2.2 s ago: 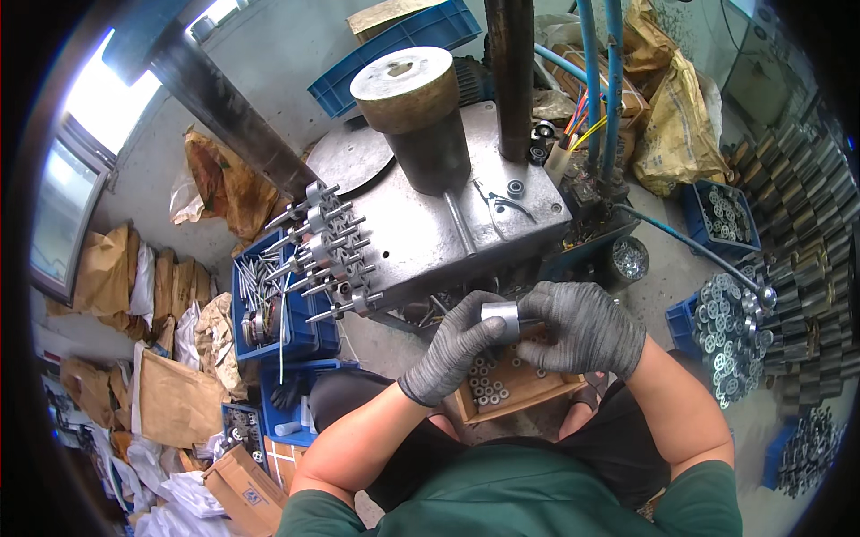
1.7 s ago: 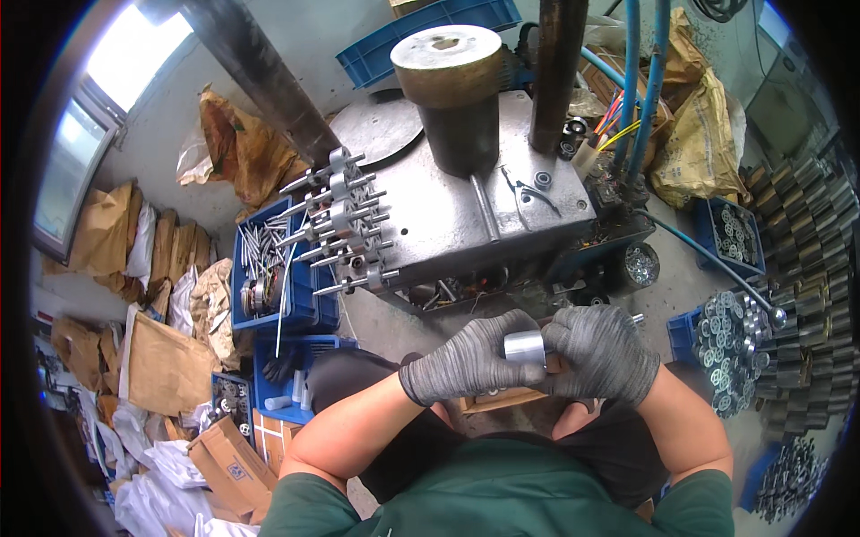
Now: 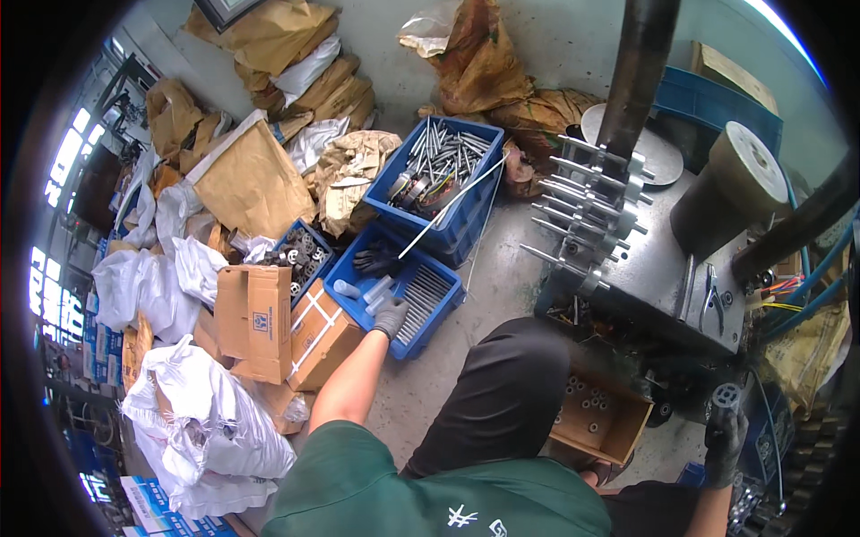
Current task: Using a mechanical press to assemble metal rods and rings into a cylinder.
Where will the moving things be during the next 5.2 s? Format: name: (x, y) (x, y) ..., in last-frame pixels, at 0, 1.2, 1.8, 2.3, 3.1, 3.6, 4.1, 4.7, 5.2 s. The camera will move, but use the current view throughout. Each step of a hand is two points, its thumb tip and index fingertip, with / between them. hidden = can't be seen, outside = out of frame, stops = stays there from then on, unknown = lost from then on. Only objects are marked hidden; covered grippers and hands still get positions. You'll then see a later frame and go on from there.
slotted silver metal cylinder: (726, 399) (733, 400) (724, 400) (711, 406) (701, 431) (677, 429) (651, 453) (691, 438) (692, 437)
pointed steel rod: hidden hidden (430, 291) (404, 238) (698, 420) (647, 400) (629, 418) hidden hidden
left hand: (407, 300)/(406, 303) (436, 300)/(421, 287) (435, 305)/(430, 305) (410, 258)/(412, 237) (672, 413)/(690, 402) (652, 429)/(665, 412) (636, 473)/(637, 436) (682, 420)/(674, 419) (682, 421)/(688, 404)
right hand: (726, 417)/(734, 399) (736, 412)/(729, 407) (728, 410)/(723, 404) (704, 427)/(708, 410) (688, 450)/(699, 435) (660, 451)/(682, 428) (636, 476)/(659, 463) (693, 453)/(678, 433) (691, 452)/(673, 425)

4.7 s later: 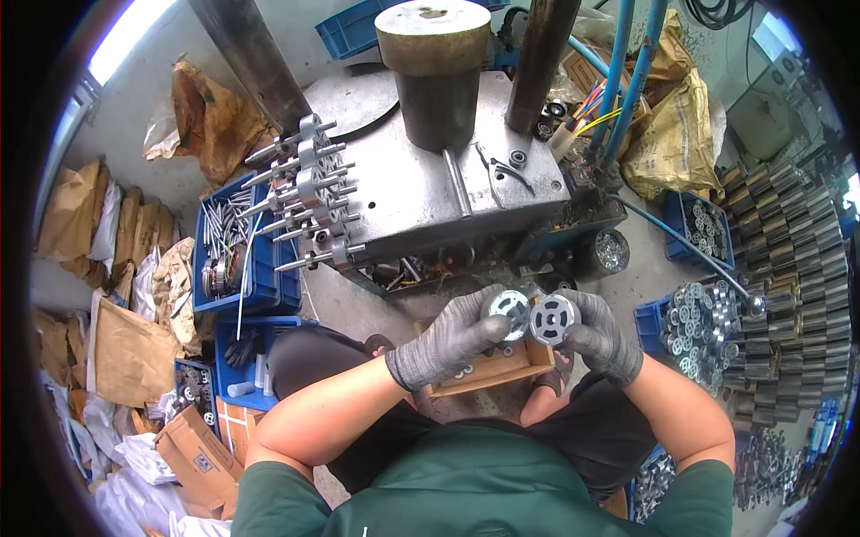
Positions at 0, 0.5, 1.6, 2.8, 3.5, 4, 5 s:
slotted silver metal cylinder: (554, 320) (550, 319) (582, 262) (583, 256) (554, 237) (513, 93) (440, 3)
pointed steel rod: hidden hidden (466, 308) (411, 192) (422, 202) stops
slotted metal ring: (509, 313) (499, 316) (458, 256) hidden (442, 240) stops
dark steel pressing sleeve: hidden hidden (568, 330) (577, 317) (544, 292) (501, 275) (508, 249)
left hand: (505, 318)/(524, 312) (508, 319)/(524, 289) (460, 253)/(462, 249) (434, 229)/(453, 224) (538, 307)/(541, 281) (512, 284)/(518, 279) (513, 246)/(517, 246)
right hand: (564, 334)/(540, 322) (554, 338)/(524, 320) (601, 251)/(558, 245) (598, 254)/(566, 234) (547, 267)/(556, 208) (511, 130)/(521, 70) (464, 13)/outside

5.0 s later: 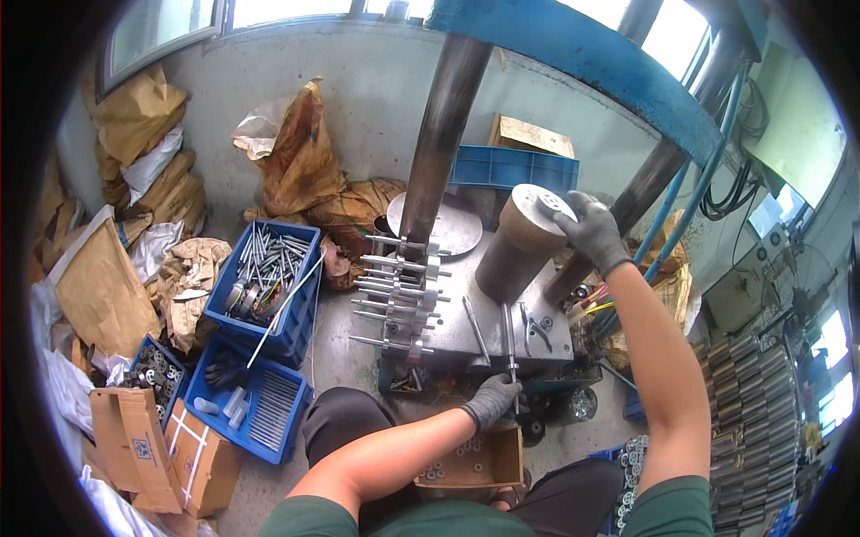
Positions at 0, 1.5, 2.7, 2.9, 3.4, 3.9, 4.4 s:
dark steel pressing sleeve: (515, 385) (518, 115) (556, 113) (559, 114) (563, 117) (562, 118) (559, 125)
smooth steel shaft: (509, 332) (522, 177) (529, 166) (533, 165) stops
blue press lever with knob: hidden (662, 348) (647, 394) (643, 397) (633, 411) stops
left hand: (520, 384)/(521, 385) (538, 174)/(537, 144) (541, 175)/(544, 138) (544, 179)/(544, 143) (545, 174)/(544, 176) stops
right hand: (560, 214)/(570, 195) (693, 300)/(693, 291) (653, 426)/(650, 407) (649, 434)/(647, 417) (636, 456)/(636, 449) stops

